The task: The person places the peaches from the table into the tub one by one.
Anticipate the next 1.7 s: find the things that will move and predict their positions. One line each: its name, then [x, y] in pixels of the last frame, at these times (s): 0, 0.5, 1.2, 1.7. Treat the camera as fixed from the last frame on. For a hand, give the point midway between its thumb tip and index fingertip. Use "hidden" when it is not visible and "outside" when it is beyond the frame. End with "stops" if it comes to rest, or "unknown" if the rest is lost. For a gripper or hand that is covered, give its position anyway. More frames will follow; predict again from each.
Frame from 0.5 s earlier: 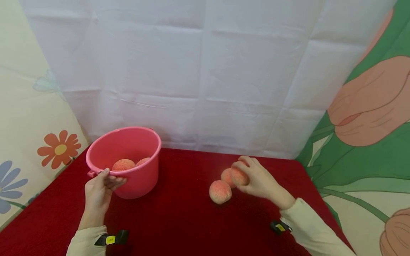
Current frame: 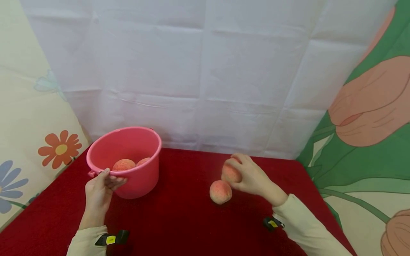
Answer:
pink and yellow peach: [233, 173] [227, 170] [218, 168] hidden
right hand: [229, 176] [225, 172] [216, 171] unknown

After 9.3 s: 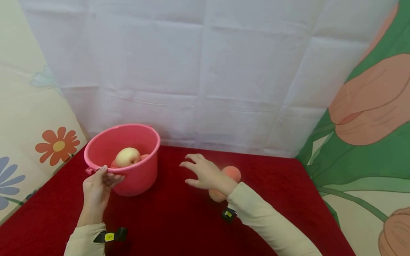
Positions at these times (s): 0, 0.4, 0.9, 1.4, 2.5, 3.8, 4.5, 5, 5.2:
pink and yellow peach: [217, 194] [217, 194] [217, 194] [217, 194] [218, 191] [218, 184] [219, 177] [220, 174] [220, 172]
right hand: [184, 175] [191, 179] [202, 185] [211, 196] [214, 197] [214, 189] [215, 182] [216, 177] [216, 176]

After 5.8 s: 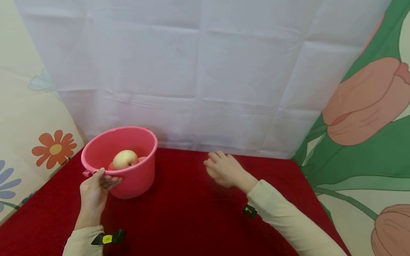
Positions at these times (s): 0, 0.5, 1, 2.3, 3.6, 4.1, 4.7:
pink and yellow peach: [215, 169] [210, 164] [204, 159] [193, 145] [164, 142] [151, 141] hidden
right hand: [211, 174] [206, 169] [201, 163] [188, 149] [158, 145] [145, 143] unknown

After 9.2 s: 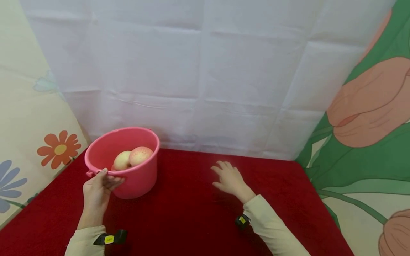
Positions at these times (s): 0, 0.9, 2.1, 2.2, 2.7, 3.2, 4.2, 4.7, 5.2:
pink peach: hidden [227, 178] [227, 178] [227, 179] [227, 178] [224, 174] [223, 166] [221, 160] [218, 155]
right hand: [214, 177] [222, 180] [223, 181] [223, 181] [223, 180] [221, 176] [221, 168] [217, 163] [215, 157]

